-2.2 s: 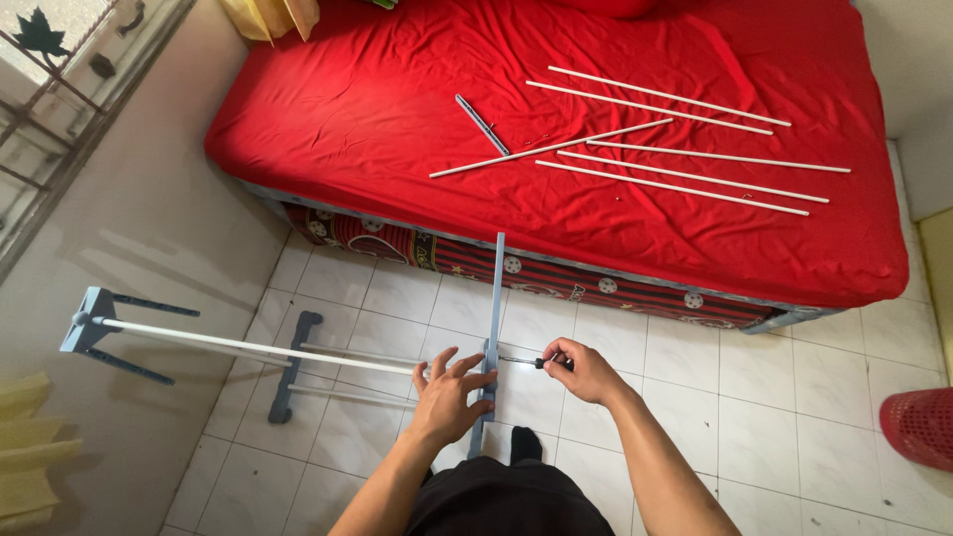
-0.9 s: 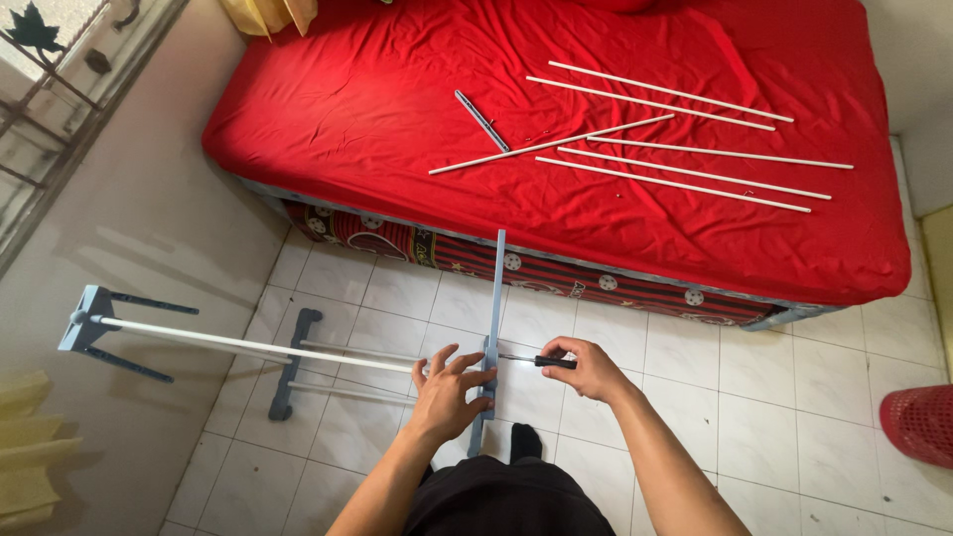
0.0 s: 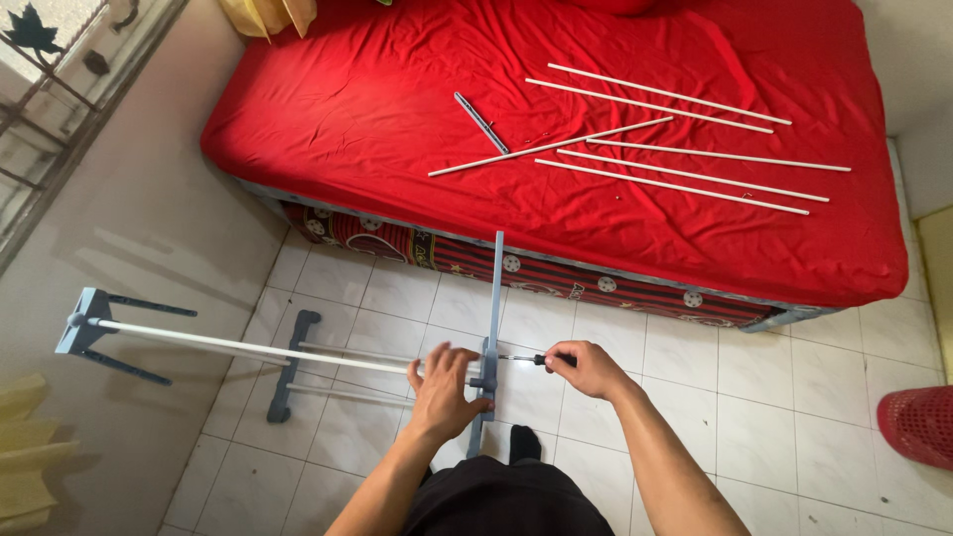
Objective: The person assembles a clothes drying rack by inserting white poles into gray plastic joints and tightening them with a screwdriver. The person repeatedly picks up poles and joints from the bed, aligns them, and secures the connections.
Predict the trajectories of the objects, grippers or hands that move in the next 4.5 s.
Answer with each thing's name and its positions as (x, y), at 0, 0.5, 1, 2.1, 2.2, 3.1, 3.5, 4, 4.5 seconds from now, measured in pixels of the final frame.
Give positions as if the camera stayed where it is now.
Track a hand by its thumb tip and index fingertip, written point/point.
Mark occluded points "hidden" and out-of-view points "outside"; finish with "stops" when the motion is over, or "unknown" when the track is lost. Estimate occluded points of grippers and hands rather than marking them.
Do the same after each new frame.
right hand: (547, 362)/(546, 365) (547, 362)/(547, 368) (550, 364)/(545, 363) (508, 352)/(506, 361) (507, 353)/(505, 361) (506, 354)/(500, 363) stops

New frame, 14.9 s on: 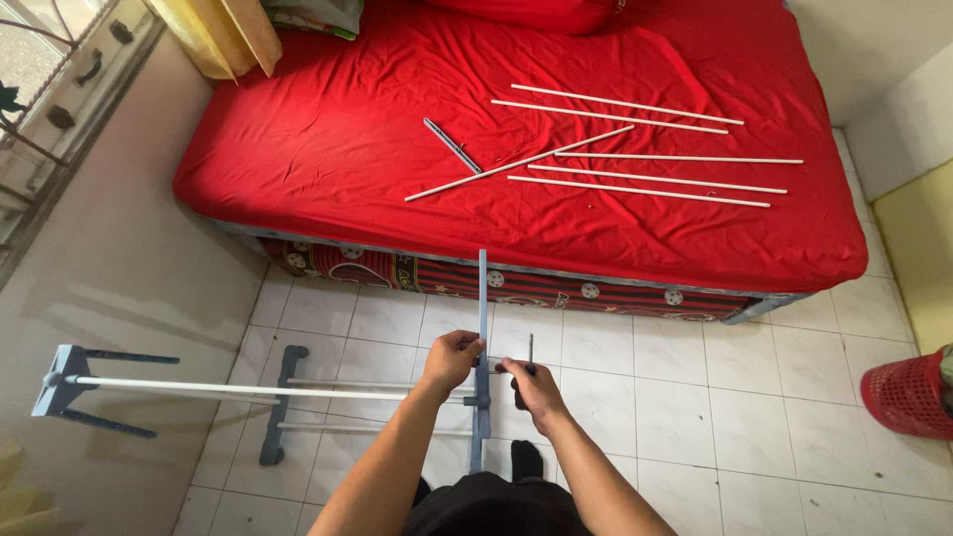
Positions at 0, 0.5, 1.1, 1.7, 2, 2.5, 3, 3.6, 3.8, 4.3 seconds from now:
white and gray drying rack frame: (278, 390) (279, 389) (280, 389) (281, 391) (283, 390) (314, 403) stops
black-handled screwdriver: (530, 366) (529, 369) (532, 368) (530, 370) (540, 370) (574, 379) (630, 376) (702, 377) (696, 343) (638, 249)
gray plastic arm bar: (482, 337) (483, 336) (483, 337) (485, 338) (485, 336) (476, 279) (541, 278) (595, 294) (584, 282) (541, 232)
small metal screw: hidden hidden hidden hidden hidden (538, 376) (597, 368) (676, 358) (670, 323) (616, 232)
left hand: (483, 341)/(481, 341) (483, 340)/(481, 340) (484, 340)/(481, 340) (484, 342)/(481, 341) (483, 341)/(481, 338) (478, 306)/(476, 302) (536, 302)/(535, 302) (590, 319)/(585, 319) (584, 312)/(578, 312) (549, 260)/(545, 266)
right hand: (506, 360)/(497, 371) (498, 379)/(498, 375) (500, 373)/(497, 374) (502, 371)/(497, 375) (509, 374)/(507, 373) (543, 382)/(540, 381) (598, 375)/(594, 374) (668, 372)/(665, 371) (661, 343)/(660, 341) (613, 254)/(613, 253)

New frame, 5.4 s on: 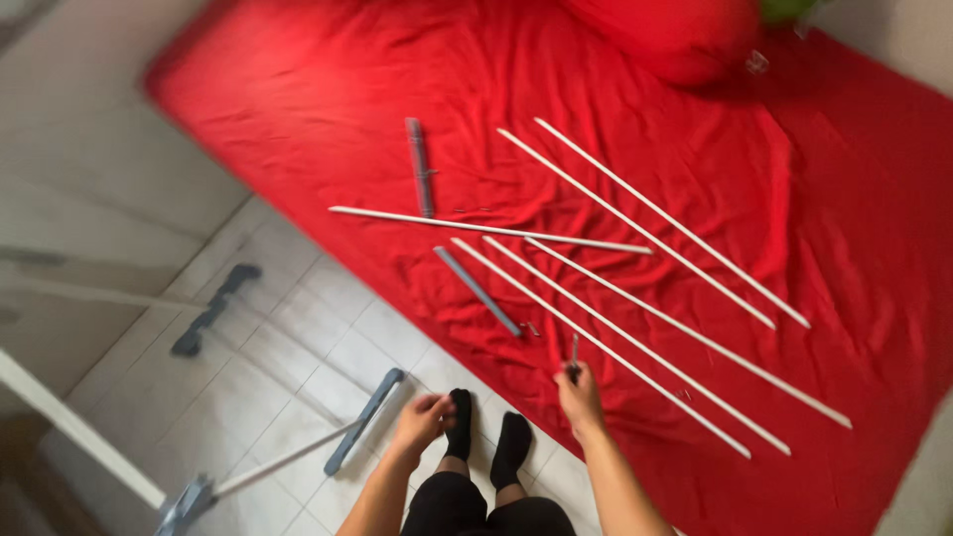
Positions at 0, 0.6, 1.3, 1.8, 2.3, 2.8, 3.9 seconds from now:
white and gray drying rack frame: (74, 432) (74, 432) (74, 432) (15, 375) (11, 396) (14, 446) (14, 435)
black-handled screwdriver: (573, 366) (442, 365) (374, 418) (380, 415) (393, 407) (376, 411) (355, 410)
left hand: (447, 398)/(451, 399) (230, 530)/(238, 517) (183, 503)/(182, 486) (219, 486)/(210, 463) (204, 518)/(193, 499) outside/(106, 531) outside
right hand: (559, 372)/(561, 365) (431, 374)/(427, 369) (366, 430)/(364, 421) (372, 427)/(369, 418) (386, 421)/(383, 412) (368, 424)/(365, 415) (347, 425)/(345, 417)

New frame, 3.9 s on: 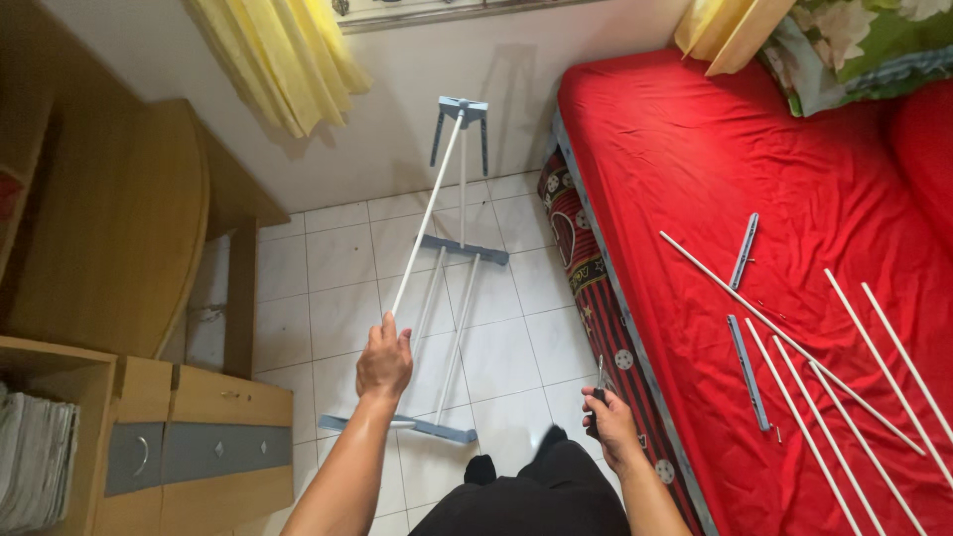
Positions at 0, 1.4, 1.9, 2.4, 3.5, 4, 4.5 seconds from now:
white and gray drying rack frame: (421, 235) (404, 243) (398, 217) (409, 206) (418, 178) (416, 179) (408, 182)
black-handled screwdriver: (599, 393) (489, 98) (508, 102) (557, 126) (599, 210) (651, 275) (719, 324)
left hand: (407, 333)/(389, 315) (337, 399)/(317, 420) (320, 396)/(269, 393) (281, 341)/(237, 321) (288, 189)/(274, 171) (527, 272)/(517, 256) (570, 246)/(565, 248)
right hand: (588, 398)/(582, 392) (484, 102)/(487, 79) (503, 109)/(497, 94) (551, 132)/(553, 116) (589, 214)/(592, 201) (641, 277)/(639, 270) (710, 327)/(702, 317)

